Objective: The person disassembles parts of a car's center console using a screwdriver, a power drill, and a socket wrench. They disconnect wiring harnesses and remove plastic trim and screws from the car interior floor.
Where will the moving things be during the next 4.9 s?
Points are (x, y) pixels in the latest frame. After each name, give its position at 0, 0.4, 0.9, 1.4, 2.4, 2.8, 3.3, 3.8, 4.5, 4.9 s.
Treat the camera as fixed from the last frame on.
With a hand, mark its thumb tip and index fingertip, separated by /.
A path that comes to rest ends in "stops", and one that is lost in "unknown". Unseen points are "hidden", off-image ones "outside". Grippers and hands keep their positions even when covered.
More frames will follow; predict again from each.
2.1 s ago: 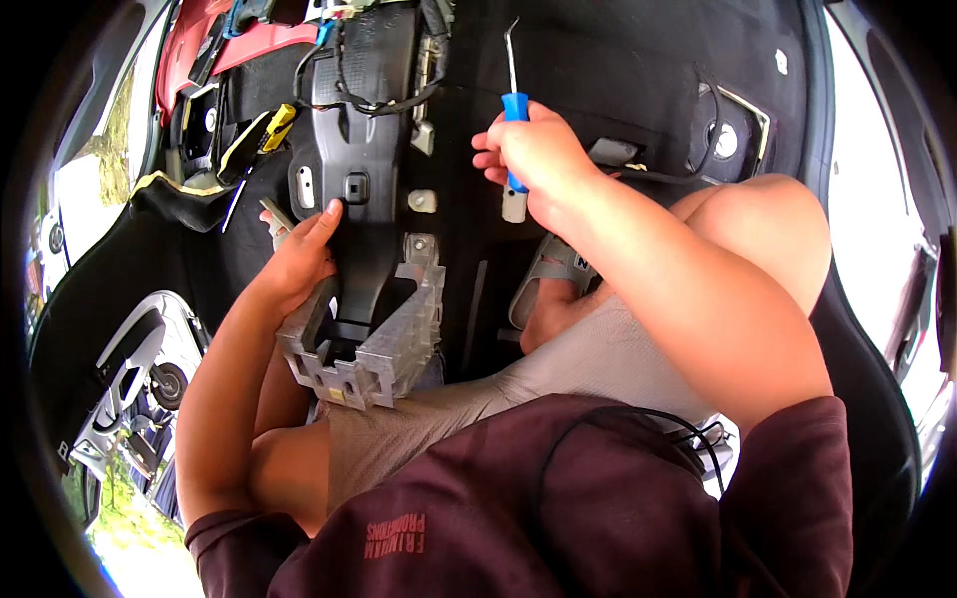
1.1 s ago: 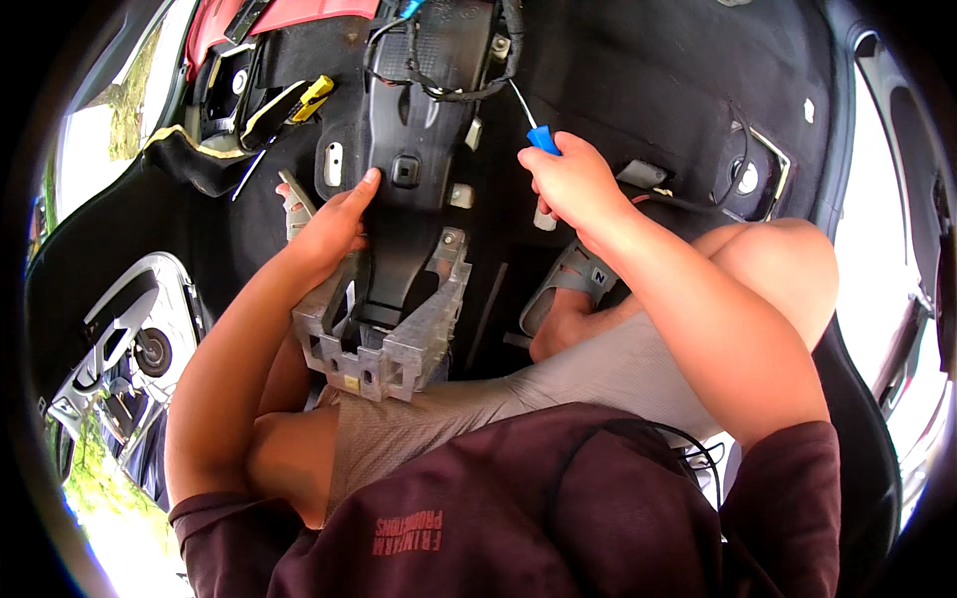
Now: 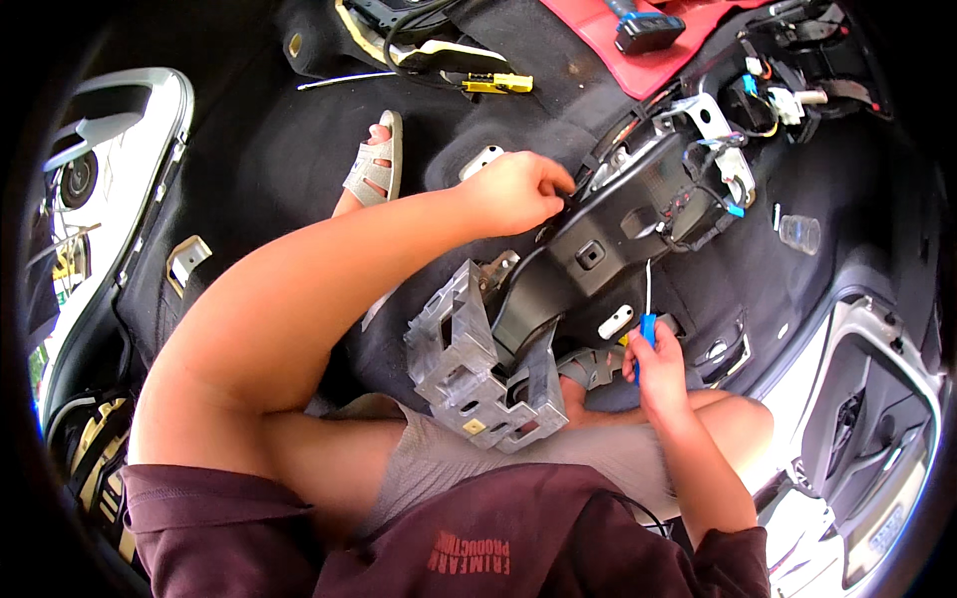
blue-handled trim clip removal tool: (648, 321) (649, 342) (644, 339) (644, 341) (708, 271) (696, 303) (644, 312) (622, 343) (621, 321) (622, 317)
multicolored wire with blue connector: hidden hidden hidden hidden (679, 252) (571, 185) (467, 136) stops
left hand: (561, 206)/(561, 193) (554, 209)/(554, 204) (543, 234)/(547, 214) (558, 199)/(554, 197) (603, 179)/(617, 162) (555, 163)/(533, 147) (551, 254)/(511, 251) (553, 292)/(533, 287) (541, 293)/(525, 297) (536, 287)/(532, 294)
right hand: (633, 330)/(635, 337) (637, 358)/(639, 360) (641, 356)/(648, 349) (626, 356)/(628, 355) (699, 284)/(683, 282) (667, 301)/(671, 305) (624, 310)/(622, 314) (612, 353)/(617, 342) (610, 322)/(615, 313) (608, 319)/(609, 316)

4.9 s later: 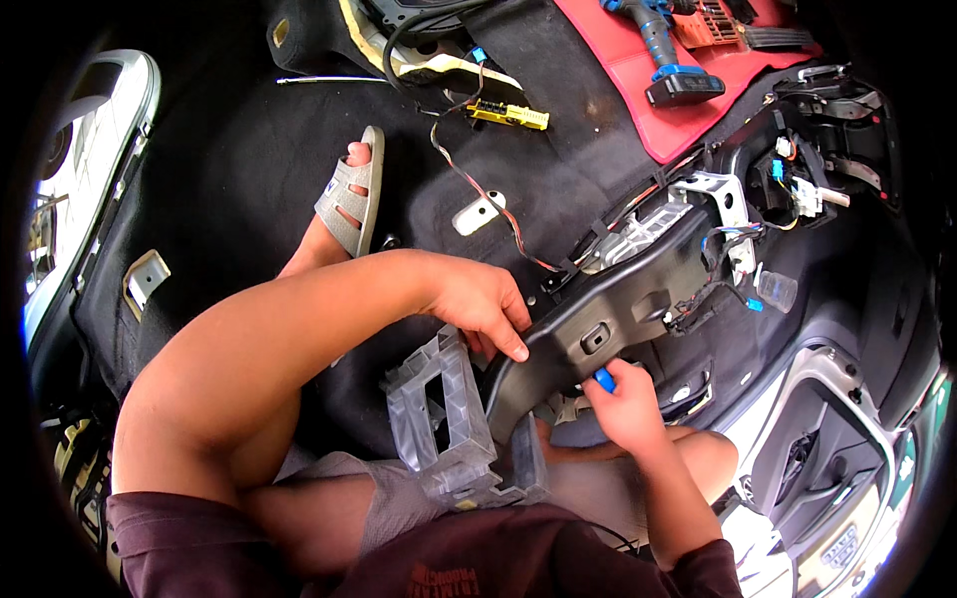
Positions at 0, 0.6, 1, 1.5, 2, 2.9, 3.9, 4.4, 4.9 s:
blue-handled trim clip removal tool: (603, 378) (608, 378) (600, 390) (591, 390) (583, 392) stops
multicolored wire with blue connector: (471, 179) (471, 179) (471, 179) (471, 179) (471, 179) (471, 179) (471, 179) (490, 165) (501, 156)
left hand: (528, 360)/(520, 359) (519, 358)/(521, 360) (520, 363)/(522, 364) (520, 359)/(522, 361) (515, 358)/(517, 359) (517, 363)/(521, 358) (548, 316)/(522, 316) (551, 266)/(562, 251) (600, 260)/(568, 259)
right hand: (589, 380)/(589, 375) (596, 380)/(590, 389) (582, 383)/(579, 371) (573, 379)/(573, 369) (565, 384)/(566, 369) (563, 399)/(564, 402) (563, 389)/(564, 389) (561, 393)/(565, 397) (570, 390)/(574, 383)

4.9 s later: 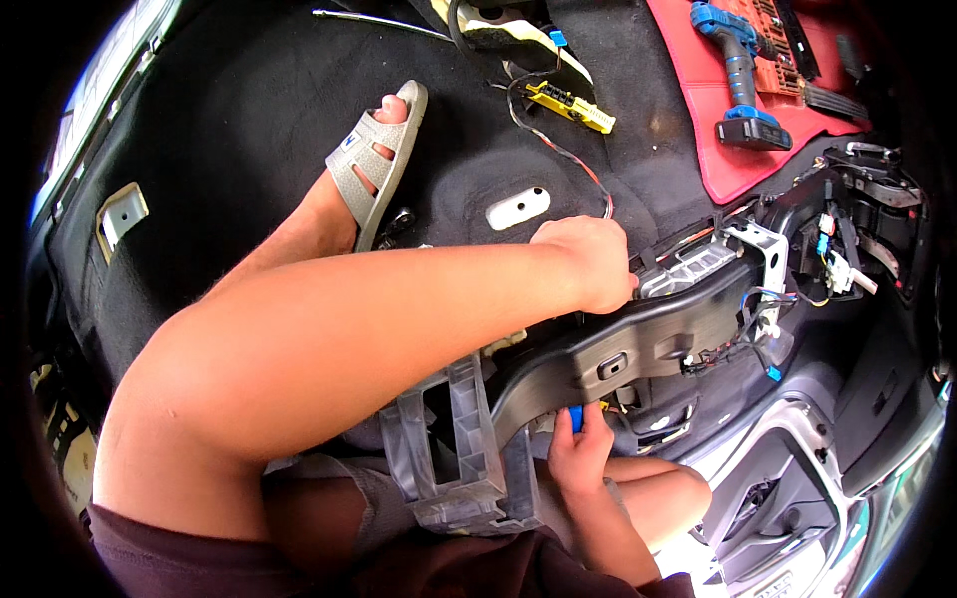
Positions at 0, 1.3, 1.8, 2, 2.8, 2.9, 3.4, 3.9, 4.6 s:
blue-handled trim clip removal tool: (576, 416) (562, 400) (553, 394) (554, 393) (701, 410) (698, 402) (701, 384) (696, 380) (692, 376)
multicolored wire with blue connector: (562, 152) (660, 179) stops
black plastic air duct: (625, 351) (615, 347) (609, 343) (615, 345) (611, 331) (611, 331) (598, 301) (599, 312) (598, 311)
left hand: (631, 286)/(595, 276) (631, 311)/(593, 286) (640, 309)/(594, 291) (641, 279)/(600, 280) (604, 227)/(627, 167) (588, 254)/(577, 194) (597, 263)/(549, 233) (597, 270)/(559, 238) (598, 276)/(551, 246)
right hand: (566, 410)/(571, 402) (549, 398)/(561, 378) (538, 394)/(547, 371) (540, 392)/(548, 370) (690, 429)/(689, 426) (691, 415)/(688, 417) (697, 401)/(688, 398) (690, 397)/(680, 397) (688, 391)/(682, 391)

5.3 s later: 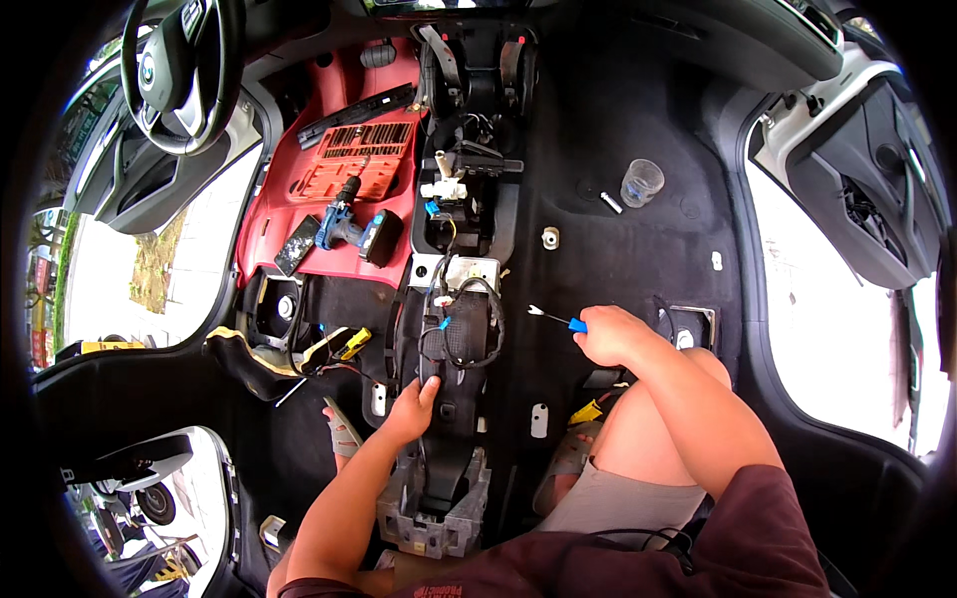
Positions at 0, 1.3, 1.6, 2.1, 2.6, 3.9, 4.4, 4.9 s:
blue-handled trim clip removal tool: (573, 324) (585, 265) (578, 145) (518, 63) (510, 60) (490, 69) (484, 67) (482, 66)
left hand: (434, 378)/(427, 387) (438, 376)/(427, 392) (443, 377)/(437, 392) (449, 393)/(447, 398) stops
right hand: (581, 335)/(591, 336) (592, 281)/(600, 277) (582, 161)/(579, 141) (524, 68)/(516, 61) (517, 64)/(509, 58) (515, 59)/(514, 60) (513, 54)/(507, 56) (506, 62)/(504, 63)

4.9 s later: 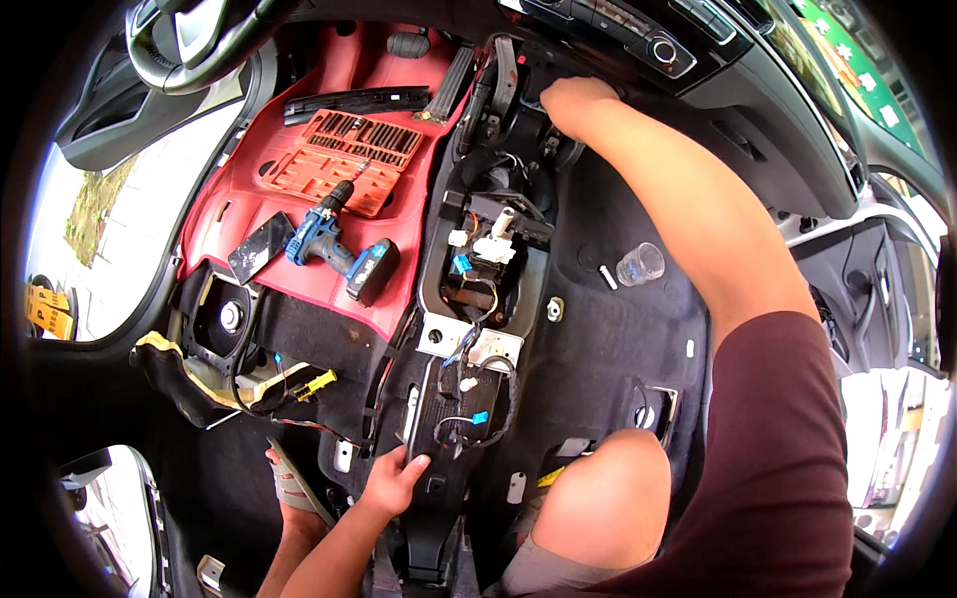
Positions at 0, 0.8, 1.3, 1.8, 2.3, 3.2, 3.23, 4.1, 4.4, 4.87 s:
blue-handled trim clip removal tool: (541, 106) (547, 115) (566, 122) (573, 106) (590, 121) (578, 133) (576, 130) (541, 105) (552, 109) (563, 111)
right hand: (572, 114)/(563, 111) (570, 130)/(566, 126) (569, 129)/(563, 115) (571, 112)/(570, 105) (586, 121)/(587, 114) (572, 122)/(566, 119) (572, 119)/(565, 118) (545, 93)/(540, 94) (553, 94)/(549, 94) (538, 120)/(533, 116)

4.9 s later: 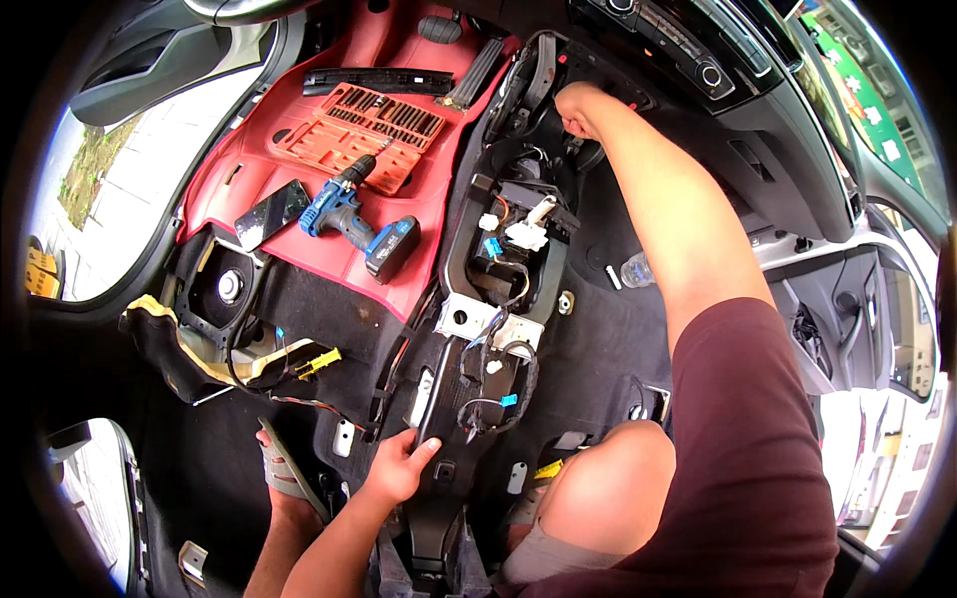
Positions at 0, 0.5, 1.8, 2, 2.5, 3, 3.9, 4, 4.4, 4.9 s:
blue-handled trim clip removal tool: (589, 112) (606, 117) (566, 102) (562, 100) (567, 102) (572, 102) (570, 103) (568, 104) stops
right hand: (562, 118)/(557, 114) (603, 113)/(601, 115) (585, 108)/(583, 108) (581, 104)/(578, 104) (589, 115)/(588, 117) (593, 112)/(591, 113) (590, 112)/(586, 113) (591, 113)/(588, 114) (588, 111)/(584, 111) (588, 107)/(579, 106)

